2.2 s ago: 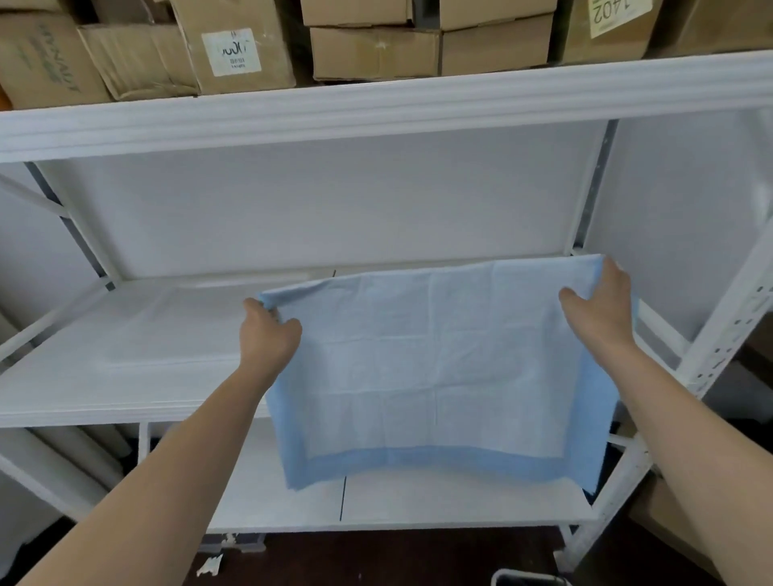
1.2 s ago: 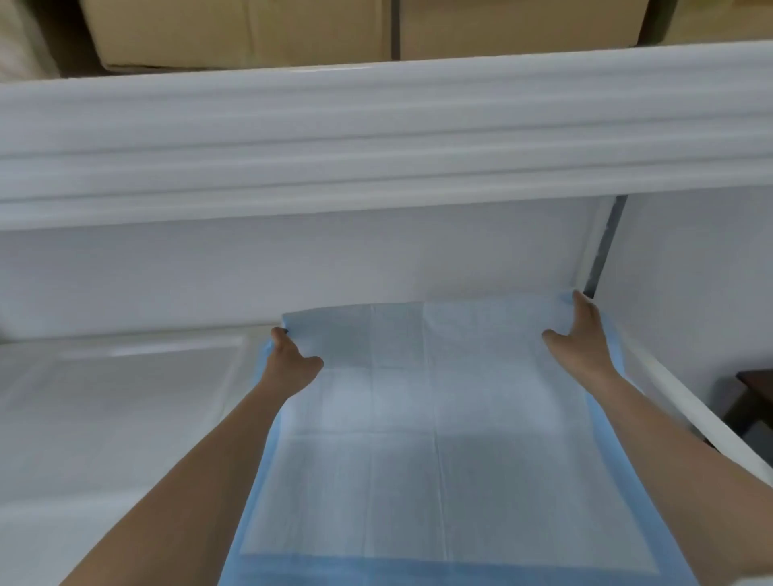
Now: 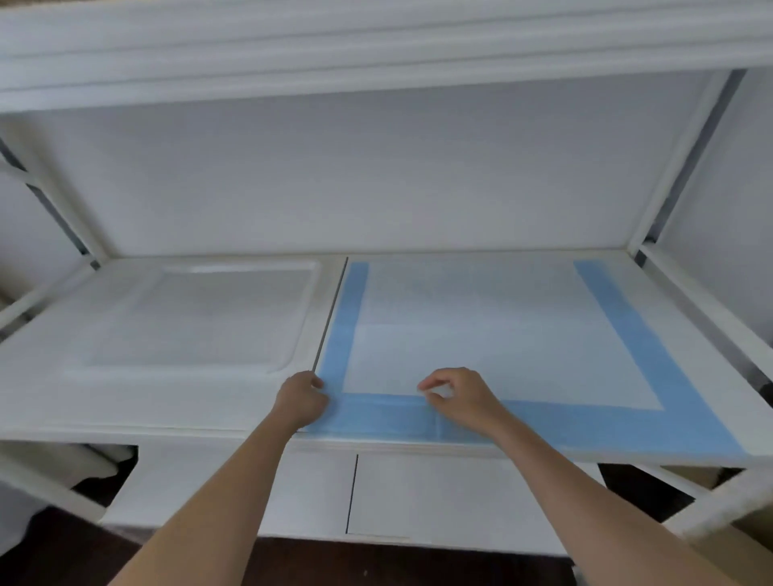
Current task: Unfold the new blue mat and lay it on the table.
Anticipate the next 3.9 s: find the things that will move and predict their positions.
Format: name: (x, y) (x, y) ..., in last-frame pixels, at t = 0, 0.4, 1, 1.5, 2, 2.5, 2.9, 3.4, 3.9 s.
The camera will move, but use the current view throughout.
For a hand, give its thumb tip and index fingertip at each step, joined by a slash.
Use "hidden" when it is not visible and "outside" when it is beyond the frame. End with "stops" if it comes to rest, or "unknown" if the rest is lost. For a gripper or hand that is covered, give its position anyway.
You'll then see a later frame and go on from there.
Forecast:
blue-bordered white mat: (501, 338) (490, 346) (486, 347) stops
left hand: (320, 399)/(318, 387) (293, 438)/(292, 431) (309, 443)/(304, 441) (301, 424)/(306, 424) (305, 433)/(307, 429) (307, 443)/(303, 434) (302, 436)/(303, 430) (304, 441)/(307, 440) (300, 446)/(302, 439)
right hand: (430, 396)/(419, 392) (384, 455)/(379, 430) (376, 449)/(376, 431) (385, 424)/(382, 429) (383, 429)/(384, 440) (368, 452)/(370, 429) (370, 413)/(372, 420) (363, 432)/(383, 432) (374, 413)/(380, 423)

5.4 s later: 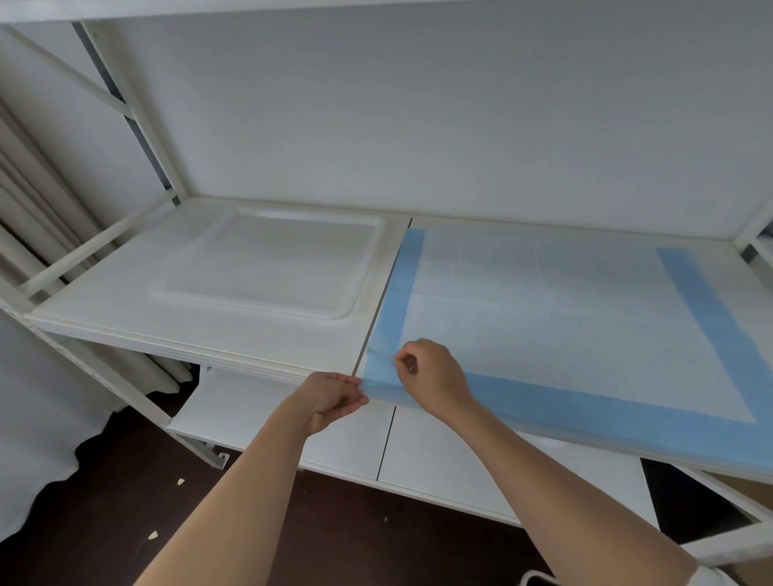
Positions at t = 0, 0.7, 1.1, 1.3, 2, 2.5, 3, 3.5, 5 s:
blue-bordered white mat: (562, 326) (562, 328) (544, 324) (551, 336) (563, 338) (572, 341) (574, 346) (583, 344) (534, 365)
left hand: (358, 397)/(362, 386) (360, 387)/(359, 376) (375, 369)/(365, 350) (458, 370)/(443, 347) (575, 437)/(558, 365) (566, 415)/(571, 407) (558, 458)/(557, 419) (552, 434)/(545, 415) (395, 333)/(383, 338)
right hand: (399, 360)/(397, 369) (418, 387)/(411, 385) (533, 391)/(523, 389) (596, 407)/(586, 403) outside outside outside (705, 404)/(683, 388) (666, 391)/(679, 392)

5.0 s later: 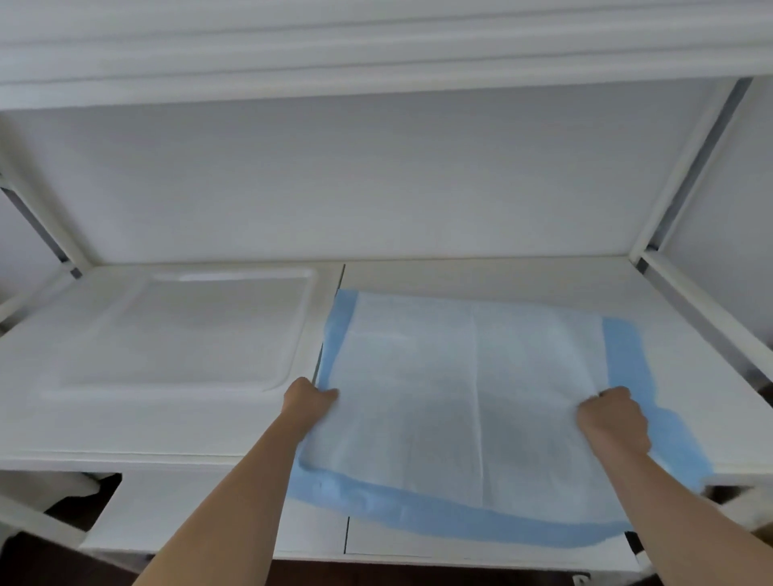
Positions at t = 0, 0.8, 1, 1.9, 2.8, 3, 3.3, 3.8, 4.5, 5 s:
blue-bordered white mat: (477, 405) (401, 376) (369, 375) (258, 357) (192, 337) (201, 339) (200, 339) (200, 341) (251, 351) (321, 362)
left hand: (335, 393)/(322, 401) (270, 334)/(280, 329) (239, 338)/(247, 336) (118, 342)/(124, 343) (65, 324)/(48, 322) (71, 334)/(69, 333) (74, 346)/(76, 347) (84, 348)/(81, 347) (141, 340)/(136, 340) (209, 342)/(207, 343)
right hand: (598, 410)/(609, 408) (529, 356)/(534, 356) (493, 345)/(499, 344) (361, 304)/(366, 303) (287, 304)/(297, 299) (299, 322)/(316, 323) (290, 323)/(287, 337) (291, 335)/(290, 342) (340, 345)/(346, 357) (414, 362)/(425, 378)

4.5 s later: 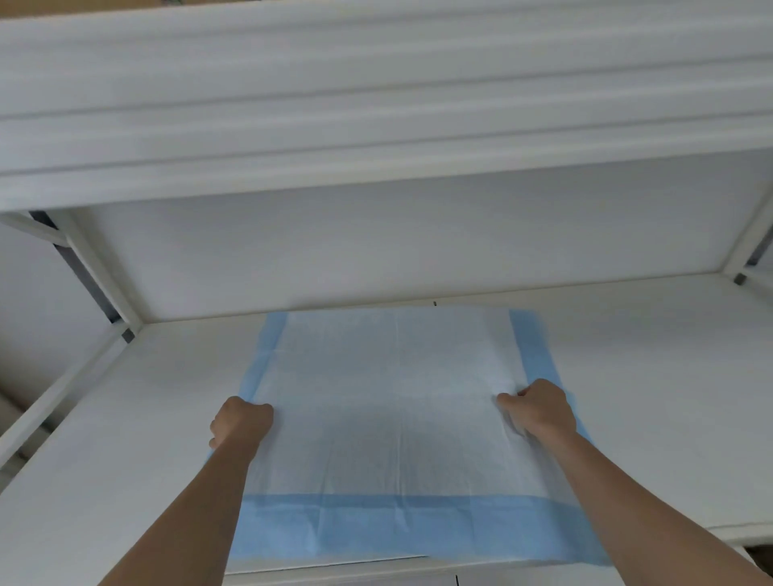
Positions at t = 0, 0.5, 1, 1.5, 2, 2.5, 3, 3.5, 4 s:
blue-bordered white mat: (399, 417) (491, 424) (522, 432) (519, 434) (518, 420) (531, 428) (531, 425) (528, 426) (522, 423)
left hand: (259, 415)/(252, 415) (346, 411)/(341, 412) (364, 414)/(359, 409) (348, 420)/(351, 423) (362, 423)/(352, 434) (388, 502)/(378, 492) (468, 514)/(429, 528) (456, 518)/(421, 523) (441, 484)/(420, 481)
right hand: (502, 400)/(520, 415) (601, 414)/(625, 433) (653, 431)/(668, 447) (664, 430)/(668, 441) (638, 381)/(640, 389) (611, 344)/(615, 354) (587, 341)/(580, 337) (580, 347)/(573, 337) (589, 343)/(585, 335)

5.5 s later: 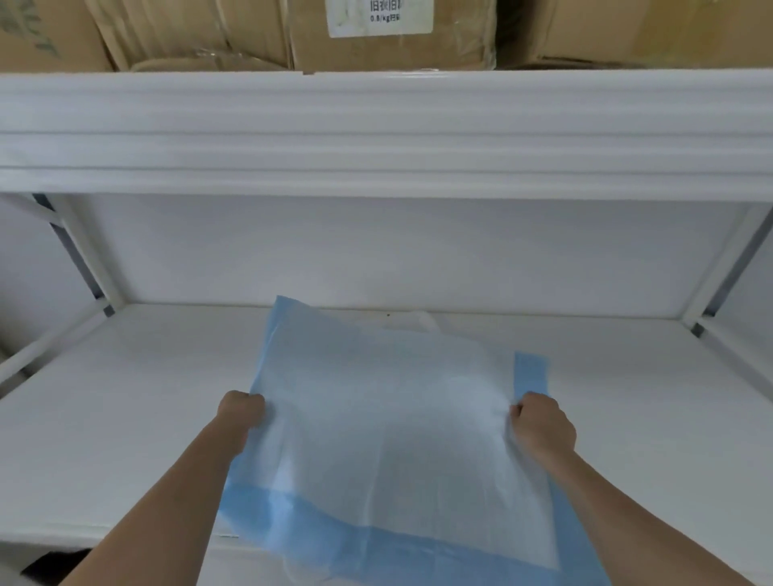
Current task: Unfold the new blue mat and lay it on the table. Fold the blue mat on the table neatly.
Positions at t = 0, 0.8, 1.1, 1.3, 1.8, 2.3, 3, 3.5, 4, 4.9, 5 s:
blue-bordered white mat: (396, 441) (396, 429) (394, 426) (396, 426) (393, 429) (387, 428) (387, 423) (387, 422) (382, 415) stops
left hand: (254, 414)/(258, 417) (257, 481)/(244, 473) (252, 482)/(228, 469) (245, 471)/(223, 441) (289, 468)/(288, 439) (279, 451)/(280, 422) (271, 456)/(272, 416) (280, 444)/(273, 409) (315, 435)/(295, 412) (341, 444)/(331, 417) (344, 440)/(333, 415)
right hand: (520, 402)/(522, 414) (491, 363)/(495, 358) (478, 380)/(482, 387) (471, 393)/(475, 377) (472, 399)/(475, 376) (490, 405)/(491, 402) (492, 398)/(491, 380) (475, 386)/(482, 366) (461, 397)/(459, 374) (417, 423)/(420, 410) (403, 442)/(400, 419)

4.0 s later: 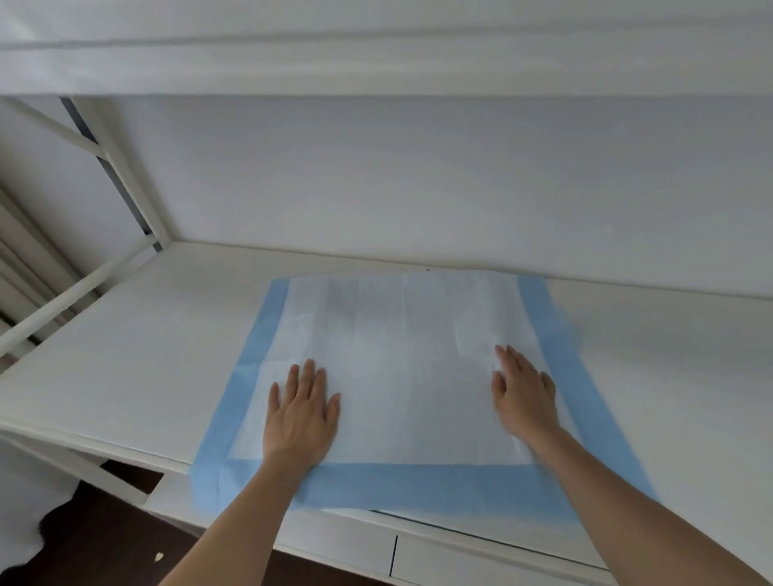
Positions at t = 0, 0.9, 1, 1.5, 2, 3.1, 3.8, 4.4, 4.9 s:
left hand: (335, 393)/(320, 366) (359, 407)/(356, 376) (363, 404)/(357, 373) (354, 410)/(350, 377) (392, 406)/(391, 374) (490, 347)/(491, 343) (507, 358)/(493, 354) (505, 352)/(495, 349) (510, 345)/(495, 340)
right hand: (499, 373)/(501, 347) (444, 395)/(451, 381) (427, 413)/(428, 387) (465, 393)/(462, 365) (503, 386)/(502, 355) (529, 367)/(522, 345) (544, 376)/(530, 369) (558, 376)/(549, 354) (542, 354)/(540, 332)

